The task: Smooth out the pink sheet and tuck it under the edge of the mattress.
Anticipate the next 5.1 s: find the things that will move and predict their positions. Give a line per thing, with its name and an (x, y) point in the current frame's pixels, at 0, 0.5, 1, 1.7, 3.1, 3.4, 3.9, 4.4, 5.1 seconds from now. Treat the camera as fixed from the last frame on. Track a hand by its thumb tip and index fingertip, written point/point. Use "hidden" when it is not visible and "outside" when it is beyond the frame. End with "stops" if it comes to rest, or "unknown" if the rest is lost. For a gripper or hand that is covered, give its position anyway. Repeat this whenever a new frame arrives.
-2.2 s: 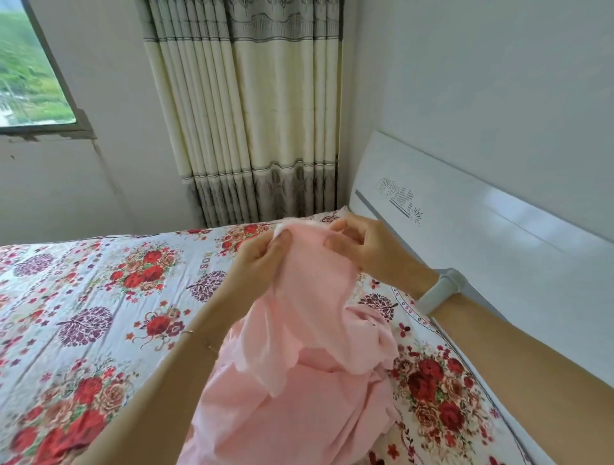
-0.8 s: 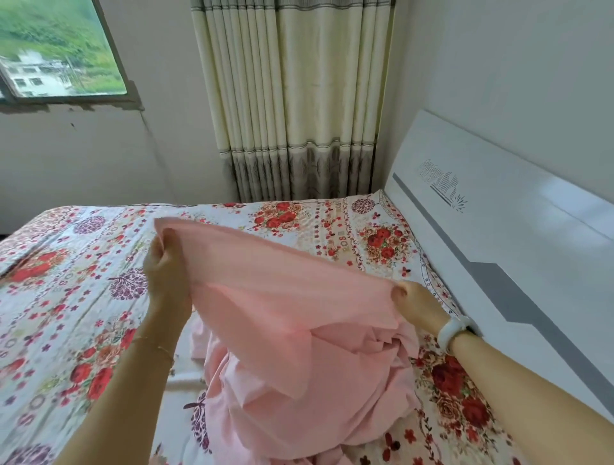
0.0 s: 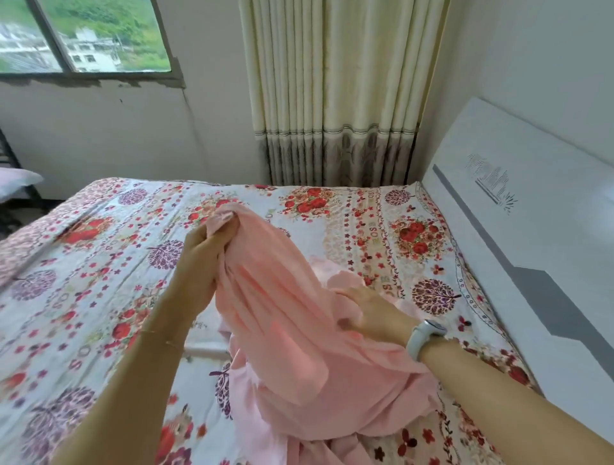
pink bed sheet: (312, 350) (296, 367) (315, 350) (320, 348) (346, 236) (384, 243) (416, 273) (387, 318) (370, 335)
left hand: (234, 210)/(250, 221) (137, 356)/(127, 354) (327, 378)/(330, 384) (337, 329)/(336, 328) (304, 177)/(304, 187) (344, 153)/(349, 148) (438, 196)/(416, 198) (331, 263)/(326, 267) (317, 340)/(310, 329)
right hand: (334, 323)/(329, 287) (338, 380)/(342, 387) (344, 354)/(347, 368) (363, 318)/(365, 323) (445, 144)/(441, 149) (458, 63)/(457, 63) (519, 120)/(518, 134) (546, 267)/(546, 280) (539, 287)/(526, 280)

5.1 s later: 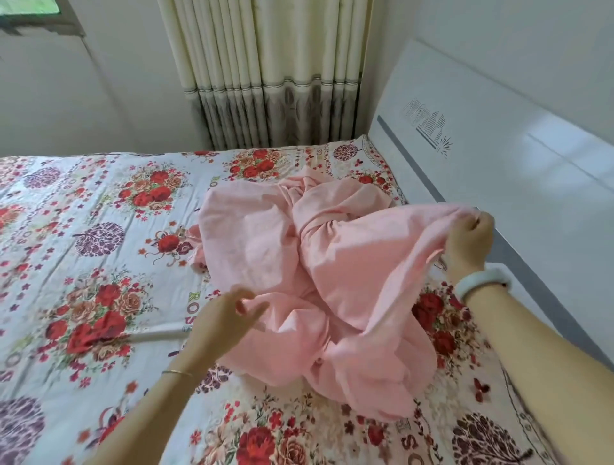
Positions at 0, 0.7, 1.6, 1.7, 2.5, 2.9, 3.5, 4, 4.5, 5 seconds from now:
pink bed sheet: (321, 288) (315, 278) (318, 270) (315, 271) (329, 266) (315, 255) (341, 236) (353, 220) (433, 268) (354, 264)
left hand: (267, 301)/(260, 291) (294, 260)/(290, 252) (312, 301)/(315, 295) (298, 294)/(305, 288) (326, 251)/(314, 265) (301, 195)/(294, 175) (345, 209)/(356, 195) (396, 204)/(389, 170) (572, 342)/(562, 317) (327, 236)/(316, 257)
right hand: (469, 218)/(458, 214) (289, 280)/(289, 287) (329, 303)/(317, 269) (321, 301)/(316, 296) (385, 237)/(380, 226) (310, 173)/(308, 180) (364, 221)/(368, 216) (431, 48)/(427, 59) outside (444, 200)/(439, 210)

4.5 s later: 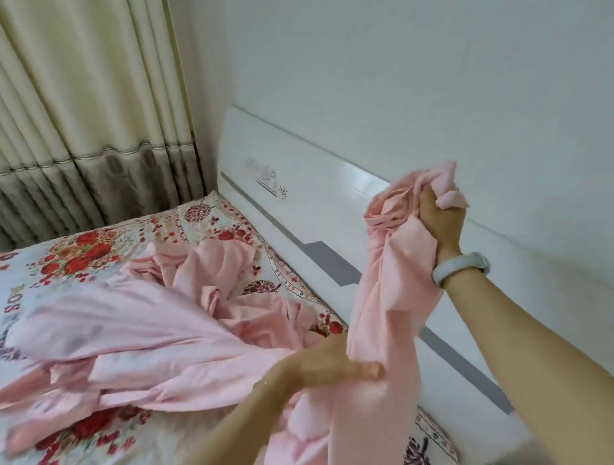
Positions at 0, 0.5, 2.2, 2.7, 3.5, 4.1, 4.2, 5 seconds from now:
pink bed sheet: (278, 345) (206, 366) outside (207, 402) (242, 361) (263, 383) (266, 392) (305, 462)
left hand: (392, 378)/(387, 344) (160, 350)/(158, 378) unknown
right hand: (422, 187)/(418, 192) (278, 261)/(276, 272) (25, 274)/(17, 282) (348, 346)/(356, 358) (388, 403)/(401, 408) (451, 411)/(459, 424) (447, 424)/(459, 435) outside

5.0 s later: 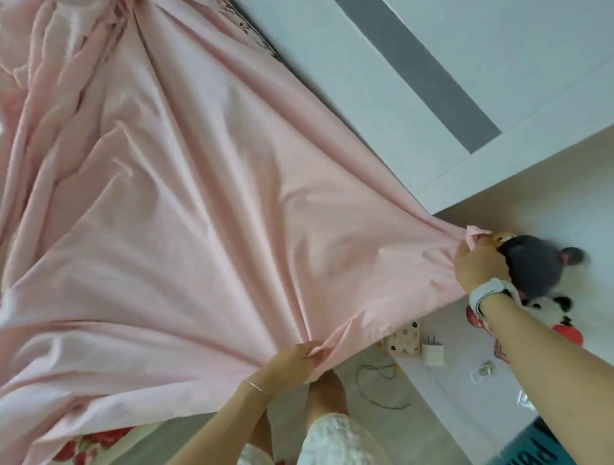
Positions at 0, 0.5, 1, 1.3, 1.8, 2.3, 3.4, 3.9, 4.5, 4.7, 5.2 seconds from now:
pink bed sheet: (187, 216) (185, 225) (168, 231) (179, 237) (188, 251) (207, 250) (182, 261) (130, 294) (16, 324) outside outside
left hand: (326, 349)/(334, 347) (292, 337)/(285, 316) (274, 316)/(253, 296) (286, 293)/(278, 292) (301, 318)/(298, 320) (328, 363)/(324, 349) (167, 434)/(165, 435) outside outside/(3, 434) outside outside
right hand: (468, 243)/(485, 243) (406, 249)/(414, 242) (399, 240)/(419, 221) (400, 231)/(400, 237) (437, 228)/(431, 228) (447, 258)/(448, 254) (280, 294)/(268, 270) (217, 341)/(197, 309) (59, 425)/(32, 397) (73, 416)/(62, 382) (53, 415)/(75, 393)

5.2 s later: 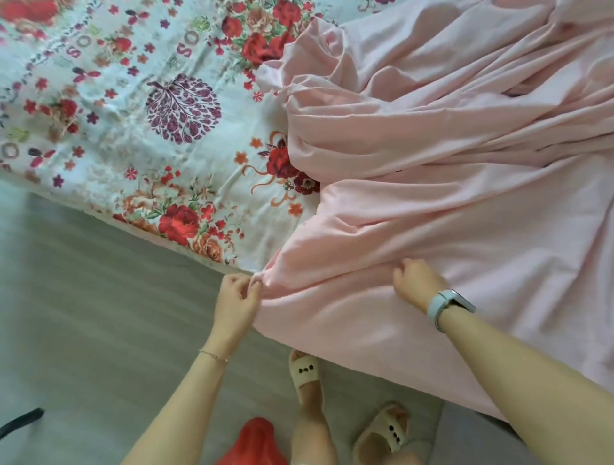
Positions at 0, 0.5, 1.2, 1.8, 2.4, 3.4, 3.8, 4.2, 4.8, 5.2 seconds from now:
pink bed sheet: (446, 197) (440, 169) (458, 134) (507, 97) (506, 18) (457, 150) (442, 148) (408, 157) (452, 137) (477, 156)
left hand: (265, 279)/(265, 294) (281, 232)/(282, 230) (322, 87)/(314, 87) (394, 120)/(392, 126) outside (332, 232)/(333, 236) (274, 181)/(288, 185) (215, 191)/(218, 211) (304, 203)/(315, 215) (355, 186)/(367, 199)
right hand: (395, 269)/(397, 267) (345, 180)/(347, 150) (506, 40)/(496, 49) (403, 86)/(400, 85) outside (371, 211)/(370, 204) (367, 236)/(382, 205) (365, 240)/(397, 216) (346, 186)/(333, 181) (400, 181)/(383, 187)

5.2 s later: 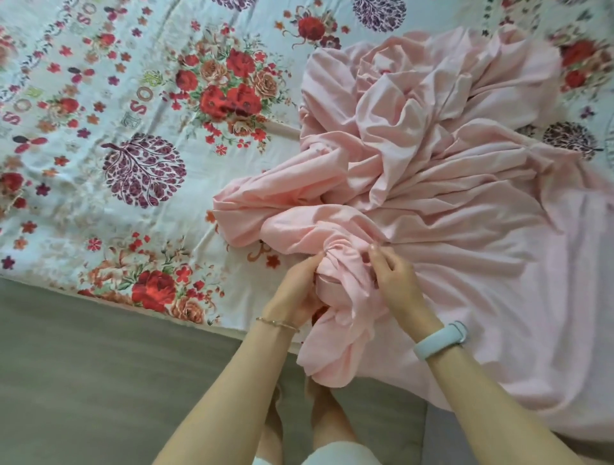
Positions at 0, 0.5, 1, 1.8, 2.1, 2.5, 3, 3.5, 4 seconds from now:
pink bed sheet: (432, 221) (429, 222) (428, 225) (479, 214) (553, 255) (522, 243) outside outside outside
left hand: (330, 250)/(341, 257) (196, 215)/(214, 221) (212, 241)/(230, 249) (204, 107)/(227, 126) (418, 162)/(423, 151) (451, 238)/(452, 204) outside outside outside
right hand: (370, 245)/(356, 251) (415, 264)/(404, 248) (333, 209)/(333, 193) (333, 153)/(321, 161) (601, 178)/(545, 156) outside outside outside unknown

